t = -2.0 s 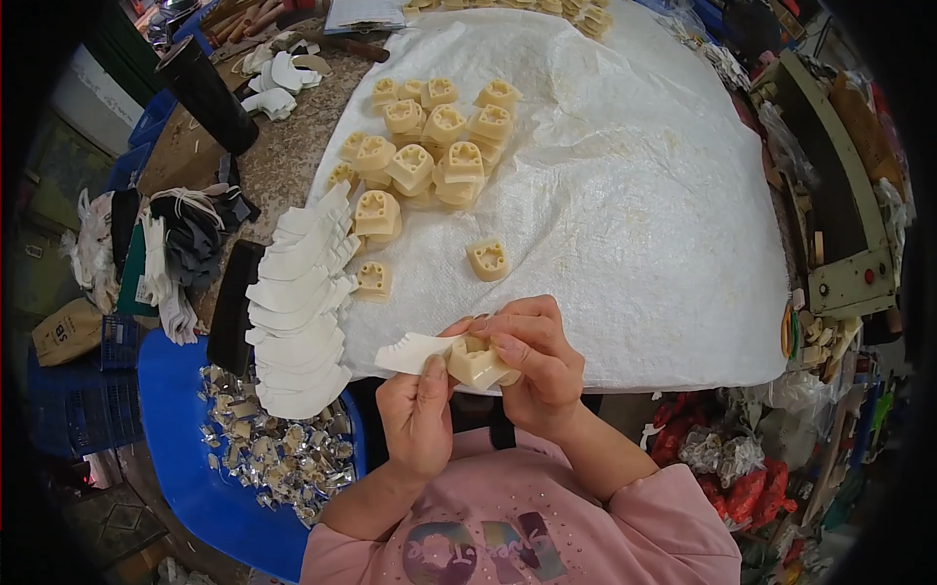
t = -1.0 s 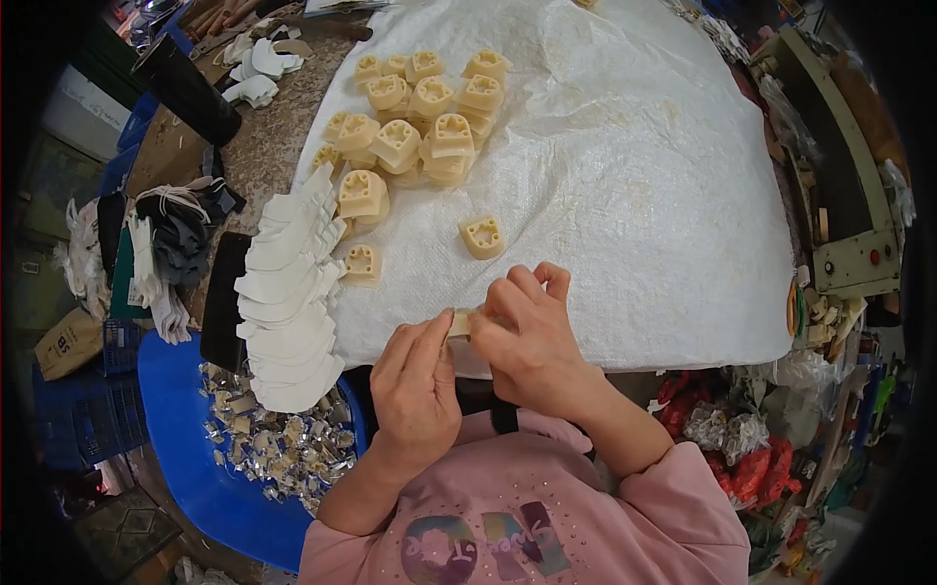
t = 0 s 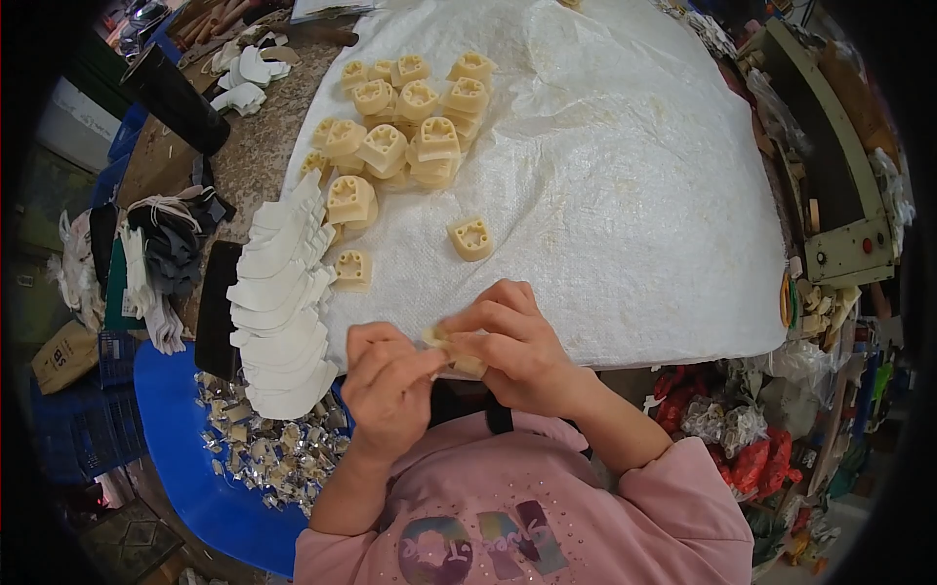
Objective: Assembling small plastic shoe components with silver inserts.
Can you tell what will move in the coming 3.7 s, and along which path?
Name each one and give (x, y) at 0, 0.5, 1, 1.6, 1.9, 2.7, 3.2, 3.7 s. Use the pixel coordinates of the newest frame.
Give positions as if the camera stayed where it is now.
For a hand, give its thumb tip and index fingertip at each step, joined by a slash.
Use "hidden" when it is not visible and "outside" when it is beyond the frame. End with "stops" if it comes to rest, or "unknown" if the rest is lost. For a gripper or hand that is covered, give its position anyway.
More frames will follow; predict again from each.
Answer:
beige plastic shoe heel: (444, 342) (461, 368) (464, 345) (457, 361) (456, 350) (451, 345) (443, 364) (455, 382)
white-backed silver strip: (436, 350) (481, 335) (472, 342) (458, 371) (457, 336) (464, 351) (459, 358) (455, 397)
left hand: (437, 352)/(434, 360) (449, 376)/(442, 377) (453, 365)/(457, 358) (457, 366)/(453, 373) (451, 352)/(443, 344) (451, 362)/(438, 362) (433, 371)/(437, 300) (411, 362)/(425, 302)
right hand: (469, 364)/(459, 353) (509, 334)/(485, 326) (491, 346)/(466, 336) (469, 361)/(455, 315) (488, 325)/(474, 285) (490, 346)/(467, 316) (454, 391)/(435, 340) (439, 353)/(417, 347)

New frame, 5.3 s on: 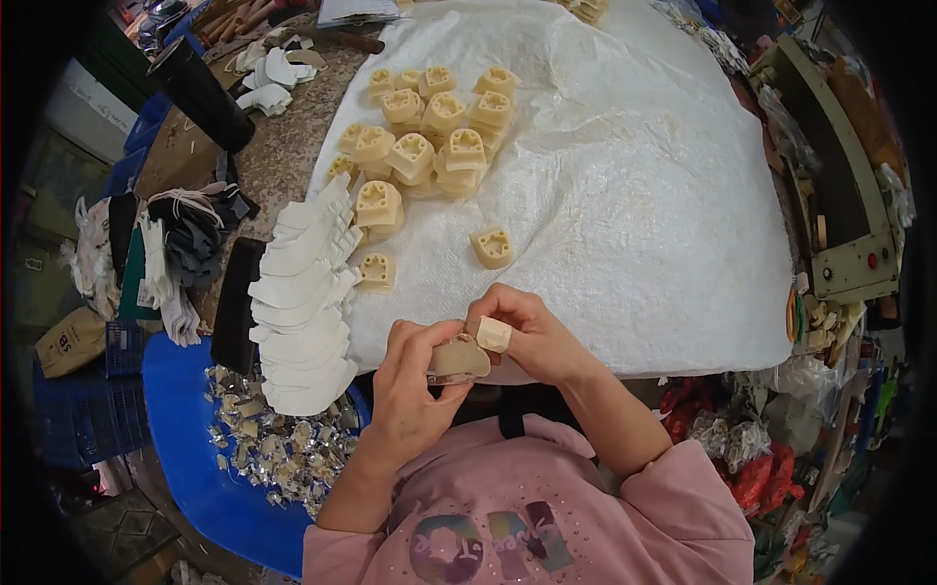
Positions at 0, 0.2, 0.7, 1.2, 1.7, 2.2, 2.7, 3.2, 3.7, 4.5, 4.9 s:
beige plastic shoe heel: (458, 360) (462, 366) (472, 360) (466, 356) (292, 395) hidden hidden hidden hidden hidden hidden
white-backed silver strip: (455, 377) (462, 383) (483, 378) (475, 380) (305, 391) hidden hidden hidden hidden hidden hidden
white-backed silver strip: hidden hidden hidden hidden hidden hidden hidden (363, 342) (421, 424) (439, 347) (433, 334)
stack of white curved strips: (302, 338) (302, 338) (302, 338) (302, 338) (302, 338) (302, 338) (301, 357) (335, 326) (329, 327) (304, 328) (304, 328)
left hand: (460, 370)/(452, 324) (462, 367)/(462, 326) (496, 359)/(465, 331) (484, 345)/(448, 327) (314, 385)/(268, 372) (346, 396)/(333, 370) (378, 375)/(363, 347) (373, 387)/(360, 358) (315, 362)/(312, 322) (421, 345)/(473, 333) (411, 318)/(423, 296)
right hand: (477, 321)/(471, 326) (471, 344)/(474, 340) (485, 332)/(469, 332) (475, 334)/(462, 321) (420, 338)/(392, 319) (371, 322)/(352, 308) (323, 346)/(290, 340) (378, 318)/(351, 302) (449, 374)/(441, 379) (502, 329)/(490, 317) (492, 267)/(501, 226)

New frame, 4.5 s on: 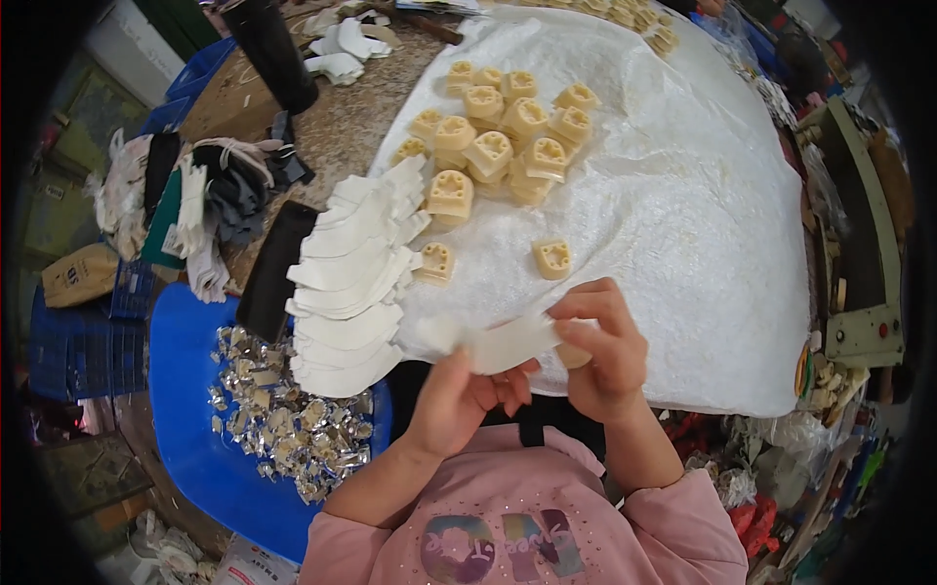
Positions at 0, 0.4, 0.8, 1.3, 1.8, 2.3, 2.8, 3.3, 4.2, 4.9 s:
beige plastic shoe heel: (552, 259) (550, 257) (572, 269) (535, 358) (525, 373) (525, 354) (521, 343) (522, 359) (490, 344) (537, 364)
white-backed silver strip: (495, 345) (480, 332) (483, 327) (476, 337) (468, 354) (484, 341) (511, 354) (515, 364) (521, 315) (547, 358)
left hand: (474, 341)/(525, 337) (463, 312)/(475, 293) (454, 310)/(474, 295) (479, 321)/(507, 312) (480, 346)/(516, 321) (480, 349)/(500, 311) (501, 358)/(501, 335) (511, 366)/(506, 350) (479, 357)/(485, 355) (519, 380)/(527, 377)
right hand: (558, 337)/(558, 324) (544, 276)/(560, 238) (580, 298)/(575, 262) (533, 366)/(557, 335) (531, 370)/(545, 355) (532, 360)/(538, 351) (542, 375)/(525, 356) (533, 378)/(526, 363) (528, 376)/(533, 353) (565, 365)/(533, 346)

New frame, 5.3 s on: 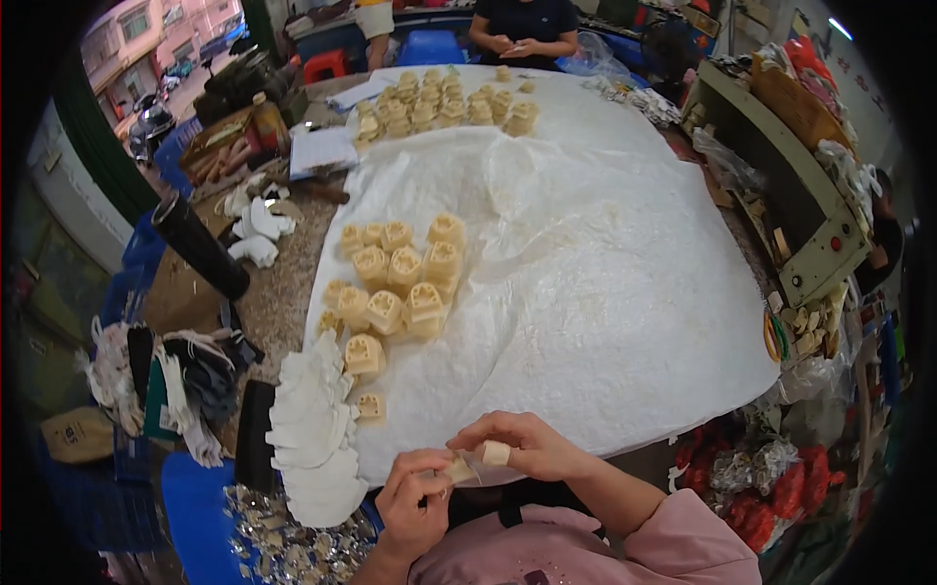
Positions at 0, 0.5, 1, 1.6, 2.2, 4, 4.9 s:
beige plastic shoe heel: (460, 471) (454, 480) (446, 461) (439, 465) (448, 475) (431, 466) (442, 471)
white-backed silver strip: (467, 464) (456, 489) (444, 453) (454, 460) (455, 464) (434, 477) (453, 485)
left hand: (447, 472)/(443, 480) (462, 482)/(454, 484) (447, 464)/(435, 457) (447, 467)/(437, 461) (439, 472)/(445, 427) (454, 476)/(405, 429) (457, 477)/(425, 459)
right hand: (479, 448)/(459, 436) (457, 466)/(442, 439) (462, 458)/(448, 445) (467, 459)/(453, 442) (456, 495)/(436, 456) (443, 471)/(437, 443) (458, 445)/(446, 451)

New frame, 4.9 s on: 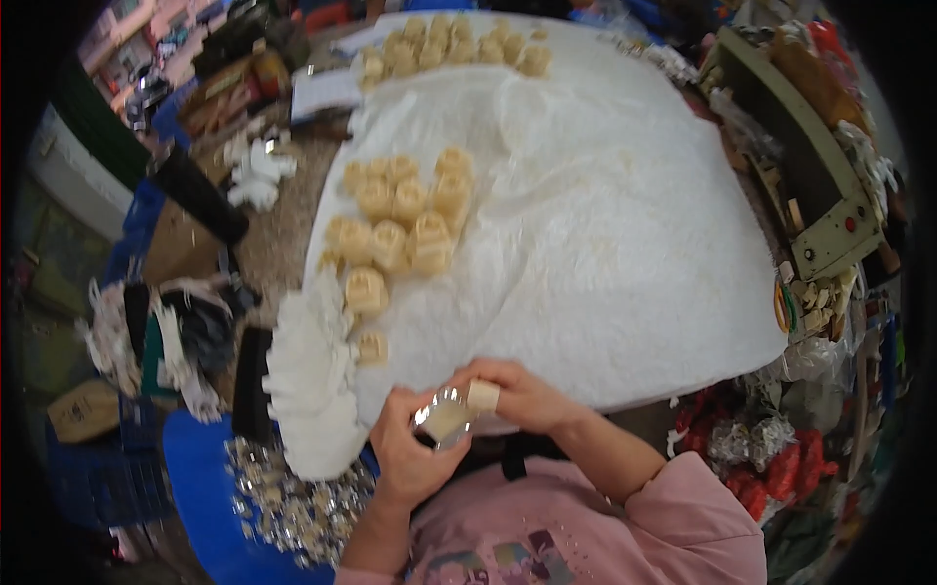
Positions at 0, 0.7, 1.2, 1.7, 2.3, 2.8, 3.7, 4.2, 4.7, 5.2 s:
beige plastic shoe heel: (444, 418) (446, 405) (298, 486) hidden hidden hidden hidden hidden hidden hidden
white-backed silver strip: (455, 433) (457, 424) (307, 477) hidden hidden hidden hidden hidden hidden hidden
white-backed silver strip: hidden hidden hidden hidden hidden hidden (299, 338) (417, 344) (348, 399) (338, 387)
left hand: (460, 425)/(426, 404) (468, 399)/(424, 391) (316, 484)/(281, 476) (302, 449)/(284, 428) (287, 432)/(277, 418) (301, 408)/(276, 375) (314, 403)/(302, 377) (383, 410)/(359, 372) (341, 411)/(349, 381) (321, 404)/(330, 373)
right hand: (462, 389)/(448, 396) (457, 387)/(439, 374) (390, 389)/(370, 373) (310, 389)/(298, 375) (295, 382)/(294, 375) (305, 379)/(299, 371) (314, 360)/(310, 348) (435, 366)/(426, 352) (433, 366)/(416, 339) (417, 348)/(398, 323)

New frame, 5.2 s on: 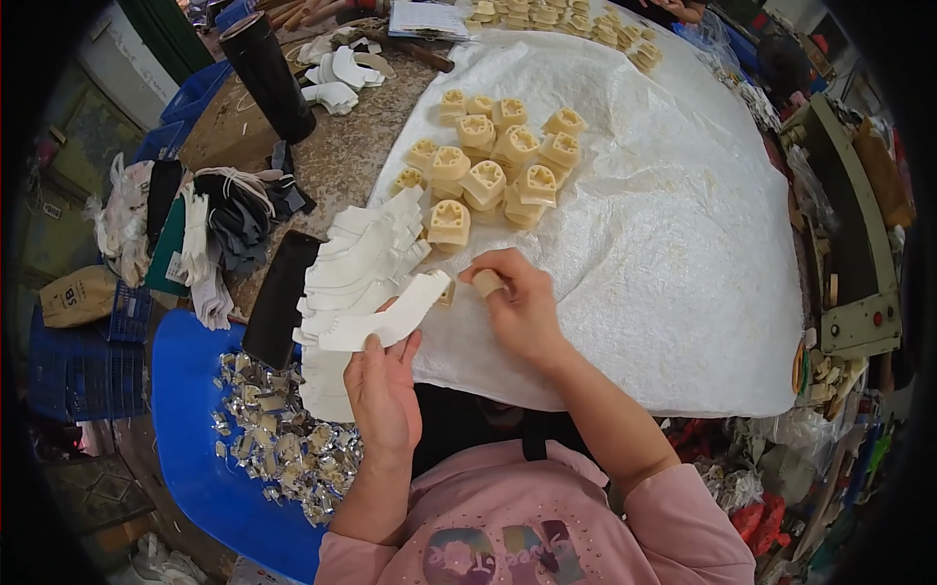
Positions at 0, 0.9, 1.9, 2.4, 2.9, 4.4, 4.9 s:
beige plastic shoe heel: (445, 292) (550, 320) (529, 382) (524, 380) (514, 362) (498, 353) (536, 393)
white-backed silver strip: (389, 322) (424, 328) (467, 357) (468, 372) (481, 365) (508, 360) (549, 371)
left hand: (367, 337)/(383, 304) (407, 341)/(429, 313) (471, 372)/(502, 336) (483, 385)/(504, 351) (476, 371)/(484, 349) (474, 371)/(492, 369) (516, 404)/(524, 402)
right hand: (481, 301)/(469, 269) (568, 331)/(549, 315) (528, 377)/(541, 364) (529, 375)/(537, 361) (530, 381)/(529, 364) (534, 380)/(529, 362) (576, 379)/(549, 361)

